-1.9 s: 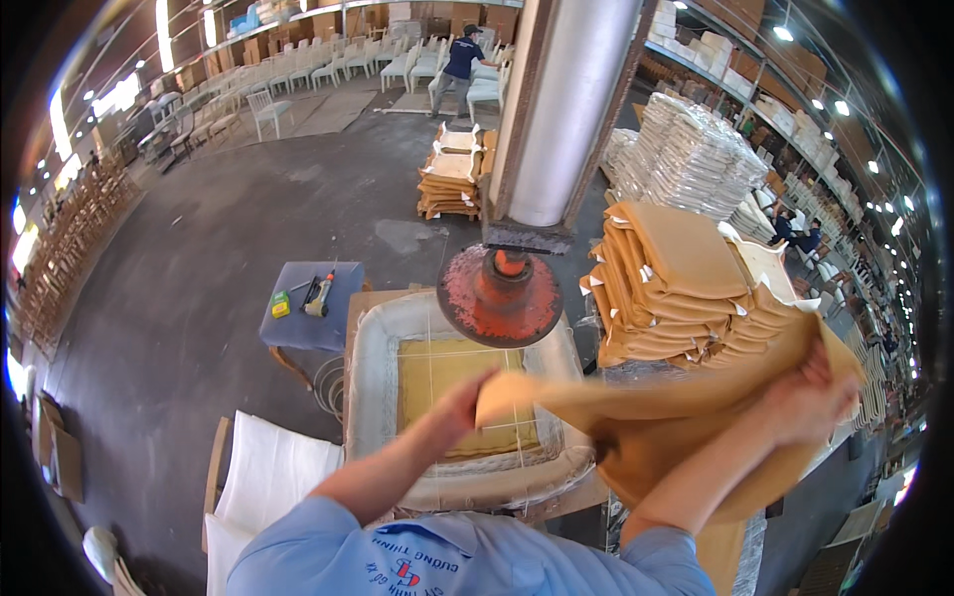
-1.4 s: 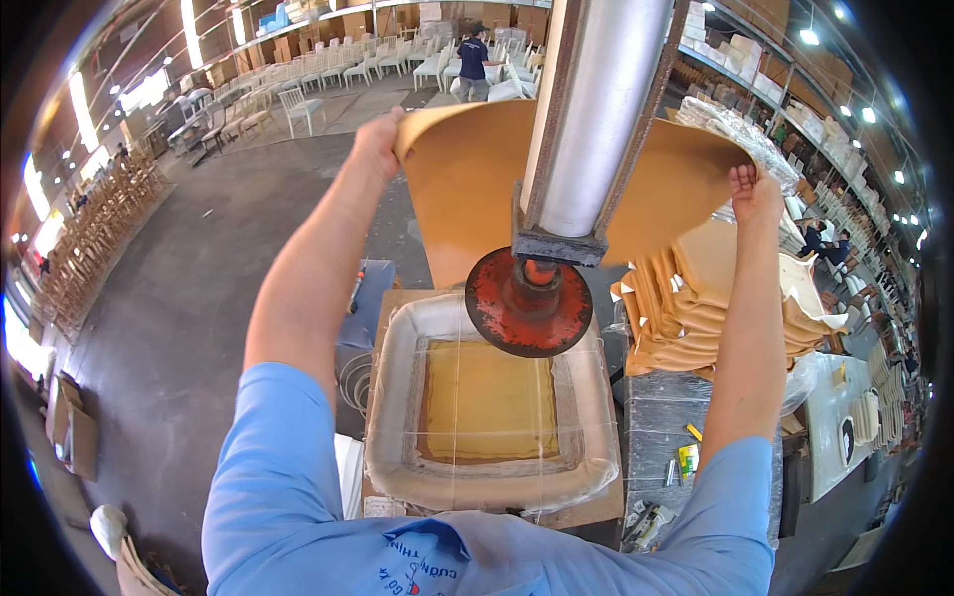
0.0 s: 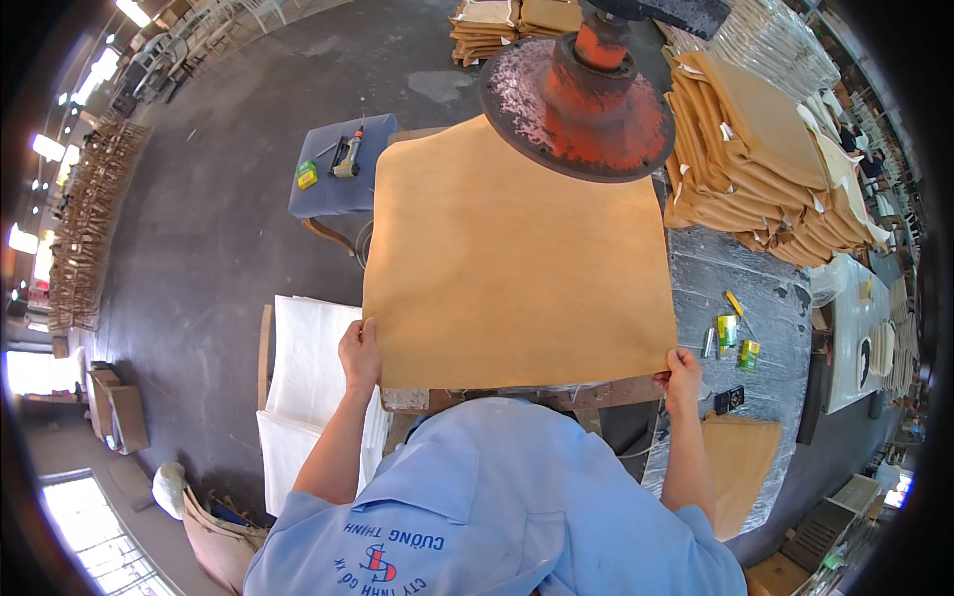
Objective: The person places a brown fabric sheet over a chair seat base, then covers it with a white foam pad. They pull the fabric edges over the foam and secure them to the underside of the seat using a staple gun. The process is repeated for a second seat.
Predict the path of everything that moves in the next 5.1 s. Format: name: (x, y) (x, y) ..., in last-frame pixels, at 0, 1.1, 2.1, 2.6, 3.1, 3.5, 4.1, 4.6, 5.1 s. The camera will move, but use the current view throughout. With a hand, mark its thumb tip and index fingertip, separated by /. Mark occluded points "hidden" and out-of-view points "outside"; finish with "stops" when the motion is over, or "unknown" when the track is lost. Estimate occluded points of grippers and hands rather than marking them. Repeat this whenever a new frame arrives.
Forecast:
brown fabric sheet: (517, 268) (519, 266) (503, 251) (500, 250) (520, 214) stops
plywood seat base with white foam: (295, 454) (295, 454) (295, 454) (295, 454) (295, 454) (254, 462) (259, 455) (245, 454) (201, 469)
left hand: (370, 316)/(373, 325) (512, 383)/(519, 349) (548, 388)/(552, 346) (463, 383)/(452, 362) (346, 431)/(330, 453) (336, 454)/(327, 464) (345, 454)/(324, 456) (335, 472)/(310, 473) (275, 513)/(267, 514)
right hand: (671, 344)/(665, 347) (621, 360)/(631, 344) (579, 380)/(580, 356) (559, 372)/(556, 344) (567, 370)/(568, 339) (556, 379)/(564, 347) (560, 376)/(574, 352) (551, 374)/(561, 359) (555, 362)/(573, 351)

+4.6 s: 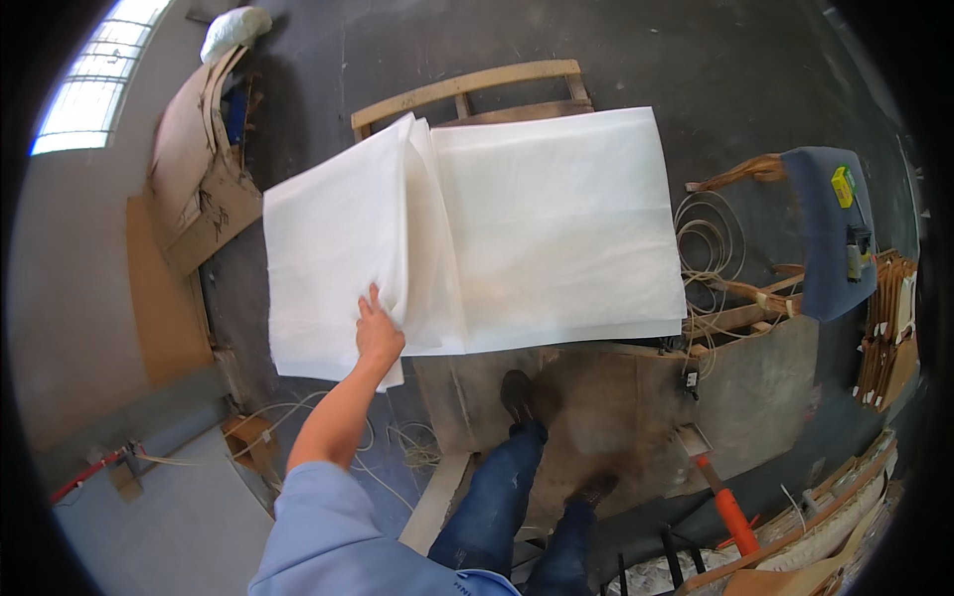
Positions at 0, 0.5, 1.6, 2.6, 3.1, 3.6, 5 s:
plywood seat base with white foam: (340, 250) (292, 287) hidden hidden hidden hidden hidden
left hand: (397, 330)/(368, 281) (254, 333)/(240, 300) unknown

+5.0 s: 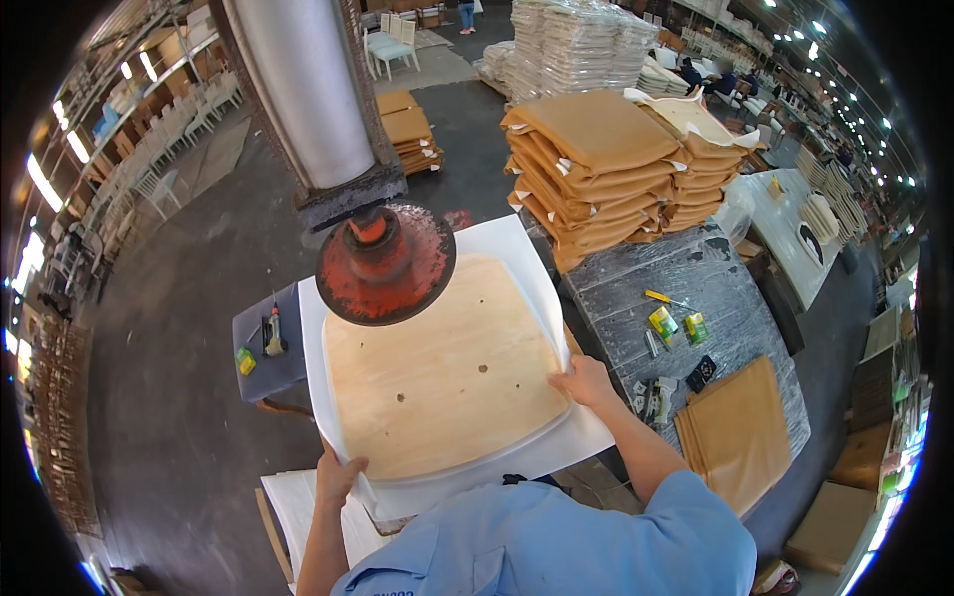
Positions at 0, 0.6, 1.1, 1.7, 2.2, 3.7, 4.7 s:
plywood seat base with white foam: (443, 365) (422, 378) (443, 370) (440, 373) (430, 368) (440, 362) (439, 369)
left hand: (365, 458)/(351, 437) (366, 453)/(345, 442) (337, 438)/(344, 439) (331, 437)/(337, 437) (324, 341)/(306, 327) (345, 394)/(328, 382) unknown
right hand: (546, 379)/(566, 373) (566, 369)/(581, 358) (576, 353)/(575, 353) (571, 344)/(572, 346) (540, 274)/(549, 261) (526, 336)/(525, 315) (531, 336)/(530, 314)

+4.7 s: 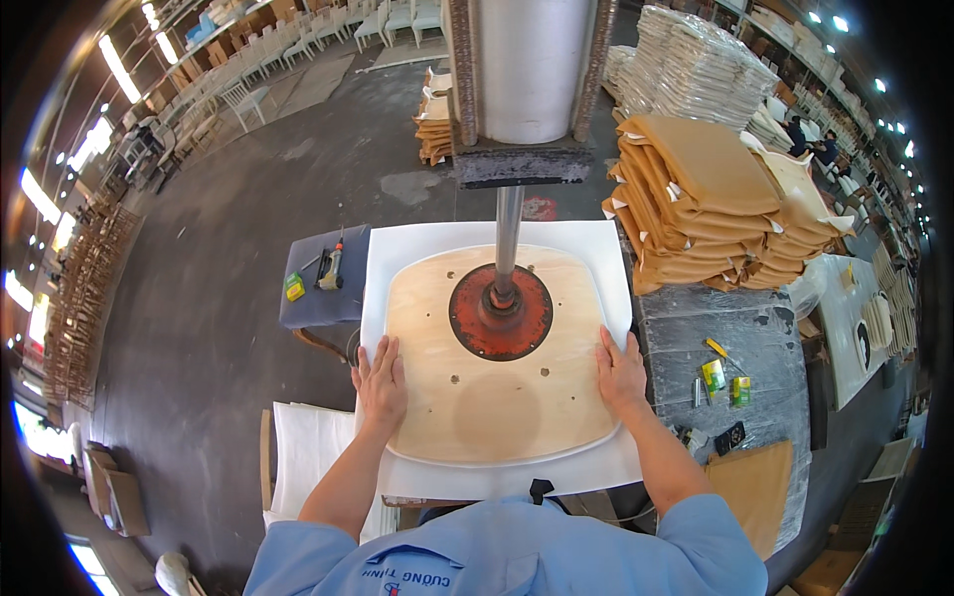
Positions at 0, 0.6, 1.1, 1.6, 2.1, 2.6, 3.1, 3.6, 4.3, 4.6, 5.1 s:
brown fabric sheet: hidden hidden (501, 470) (501, 470) (501, 470) (501, 470) (503, 480) (512, 467) (625, 435) (633, 429) (644, 413)
rotating padded seat mold: hidden hidden (507, 482) (507, 482) (507, 482) (507, 482) (507, 482) (507, 482) (507, 482) (521, 478) (534, 475)
right hand: (598, 351)/(603, 329) (601, 349)/(603, 327) (595, 353)/(599, 331) (552, 372)/(548, 348) (551, 389)/(551, 356) (553, 390)/(554, 359) (534, 459)/(541, 449) (539, 426)/(541, 422) (617, 415)/(624, 431) (614, 413)/(621, 436) (627, 413)/(640, 432)

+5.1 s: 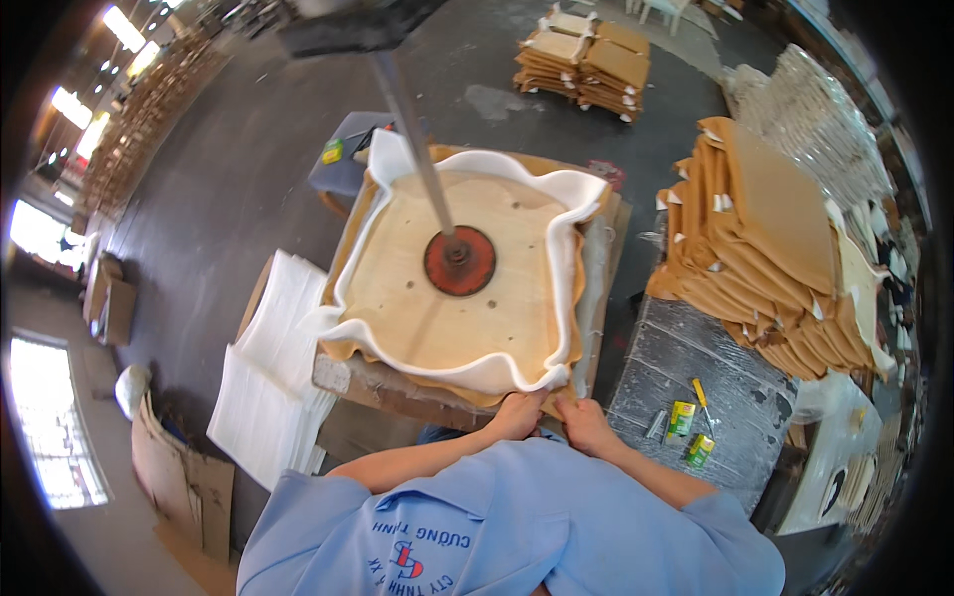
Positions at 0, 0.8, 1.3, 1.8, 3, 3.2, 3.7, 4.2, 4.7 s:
brown fabric sheet: (549, 402) (343, 378) (323, 383) (334, 406) (342, 398) (336, 392) (392, 377) (336, 383) (342, 396)
rotating padded seat mold: (425, 401) (446, 410) (447, 406) (452, 408) (466, 409) (461, 407) (373, 377) (349, 308) (344, 313)
left hand: (549, 388)/(548, 411) (359, 361)/(355, 365) (376, 374)/(374, 399) (387, 395)/(389, 411) (397, 384)/(400, 401) (397, 388)/(400, 405) (319, 285)/(315, 274) (386, 372)/(387, 383) (390, 387)/(381, 409)
right hand: (556, 398)/(559, 426) (461, 421)/(459, 421) (377, 378)/(362, 384) (396, 408)/(398, 409) (402, 389)/(389, 391) (400, 394)/(396, 397) (523, 438)/(510, 433) (389, 380)/(376, 377) (395, 387)/(392, 392)

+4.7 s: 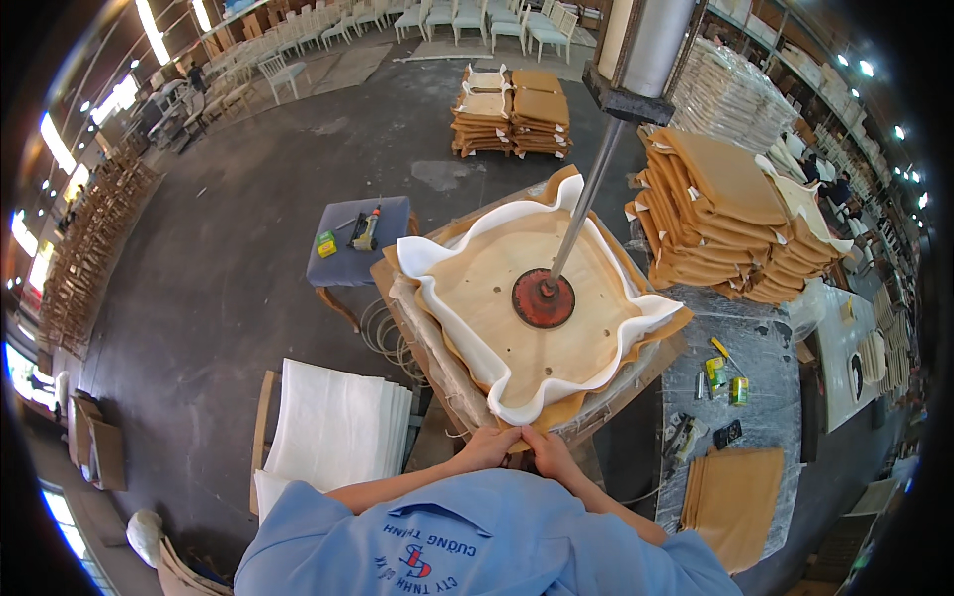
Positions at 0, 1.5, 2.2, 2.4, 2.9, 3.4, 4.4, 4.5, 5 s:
brown fabric sheet: (534, 429) (542, 399) (560, 408) (569, 399) (574, 403) (585, 408) (598, 391) (599, 390) (508, 417)
grey pneumatic staple gun: (684, 438) (684, 438) (684, 438) (684, 438) (689, 430) (680, 444) (633, 418) (632, 407) (625, 389)
rotating padded seat mold: (447, 380) (539, 424) stops
left hand: (523, 427)/(516, 454) (529, 406)/(514, 401) (468, 415)/(454, 407) (468, 414)/(454, 405) (552, 420)/(555, 403) (575, 422)/(572, 406) (591, 391)/(581, 388) (593, 389)/(583, 387) (595, 382)/(588, 382)
right hand: (523, 427)/(513, 436) (568, 406)/(571, 403) (613, 398)/(612, 396) (621, 386)/(620, 381) (694, 419)/(696, 421) (683, 438)/(696, 442) (623, 419)/(623, 419) (620, 405)/(621, 410) (611, 390)/(616, 391)

